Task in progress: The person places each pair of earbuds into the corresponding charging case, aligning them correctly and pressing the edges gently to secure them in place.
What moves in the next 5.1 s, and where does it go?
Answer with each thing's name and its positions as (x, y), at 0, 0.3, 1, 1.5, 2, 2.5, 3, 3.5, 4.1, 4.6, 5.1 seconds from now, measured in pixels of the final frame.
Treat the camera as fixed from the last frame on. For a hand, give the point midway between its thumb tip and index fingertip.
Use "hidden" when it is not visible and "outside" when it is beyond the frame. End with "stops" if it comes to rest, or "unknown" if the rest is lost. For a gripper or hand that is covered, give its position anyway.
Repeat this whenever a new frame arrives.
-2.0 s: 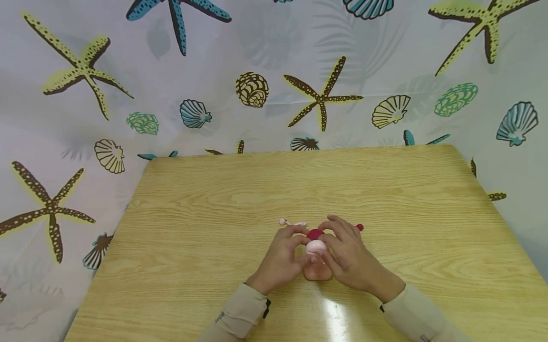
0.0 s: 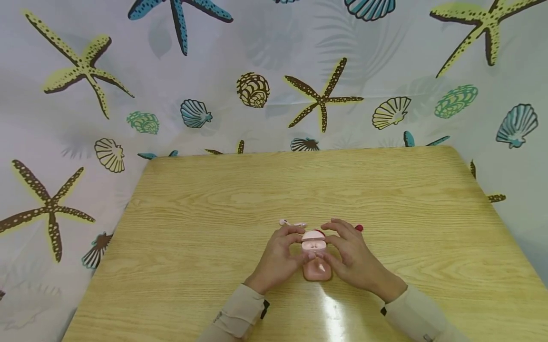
pale pink earbud: (300, 224) (300, 224) (300, 224) (299, 225) (307, 219) (326, 213) (324, 228) (321, 234) (318, 236) stops
right hand: (321, 247) (319, 246) (307, 221) (301, 223) (311, 218) (327, 211) (333, 222) (328, 228) (325, 232) stops

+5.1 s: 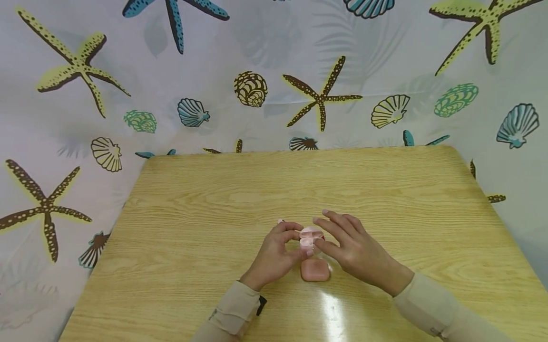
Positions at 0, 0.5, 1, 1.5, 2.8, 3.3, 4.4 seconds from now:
pale pink earbud: (281, 220) (281, 220) (281, 220) (281, 220) (289, 221) (315, 204) (308, 234)
right hand: (322, 237) (321, 237) (307, 207) (288, 221) (292, 220) (314, 206) (310, 234)

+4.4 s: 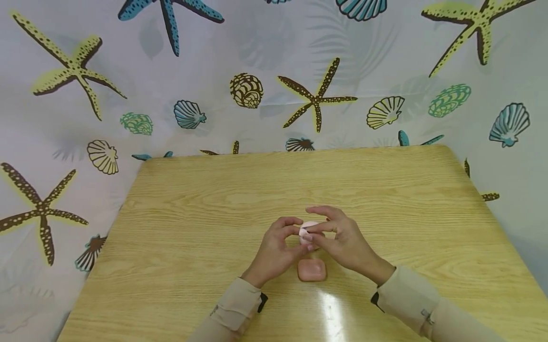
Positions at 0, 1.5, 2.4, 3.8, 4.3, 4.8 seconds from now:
right hand: (306, 233) (306, 235) (306, 234) (313, 238) stops

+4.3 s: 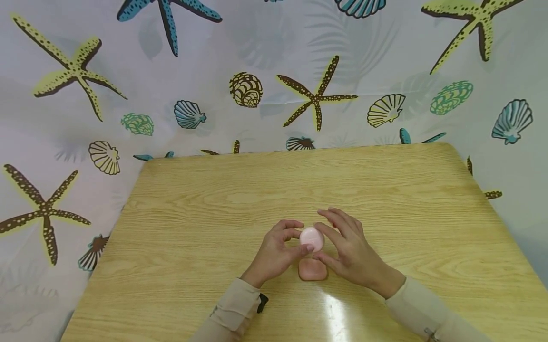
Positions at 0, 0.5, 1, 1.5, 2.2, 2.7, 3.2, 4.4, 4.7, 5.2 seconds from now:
round pale pink charging case: (312, 239) (314, 239) (317, 245) (321, 251) (337, 256) stops
right hand: (314, 238) (315, 239) (316, 244) (321, 250) (337, 253) (337, 256) (338, 254) (329, 237) (324, 233) (320, 232)

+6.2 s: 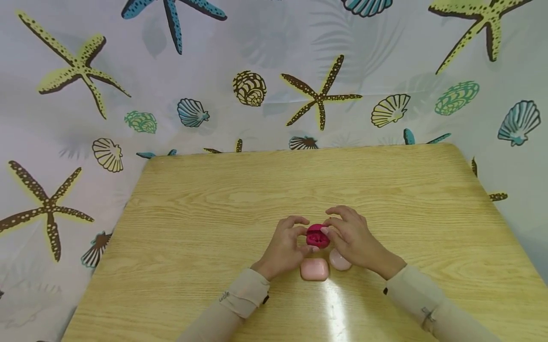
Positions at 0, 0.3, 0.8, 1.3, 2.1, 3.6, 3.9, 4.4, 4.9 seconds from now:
crimson earbud: (355, 227) (355, 227) (355, 227) (354, 228) (352, 228) (326, 236) stops
right hand: (324, 227) (340, 216) (357, 220) (354, 224) (351, 228) (327, 232) (325, 236) stops

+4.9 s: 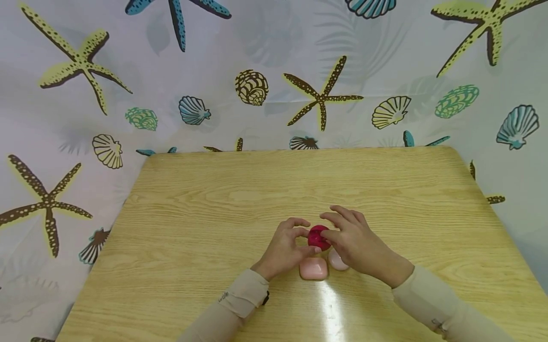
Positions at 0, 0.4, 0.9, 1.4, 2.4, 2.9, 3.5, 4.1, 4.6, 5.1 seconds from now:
crimson earbud: (335, 223) (335, 223) (335, 223) (335, 221) (340, 221) (327, 230) (321, 233) (315, 232) stops
right hand: (323, 237) (326, 223) (339, 213) (334, 223) (341, 223) (332, 232) (325, 235) (317, 234) stops

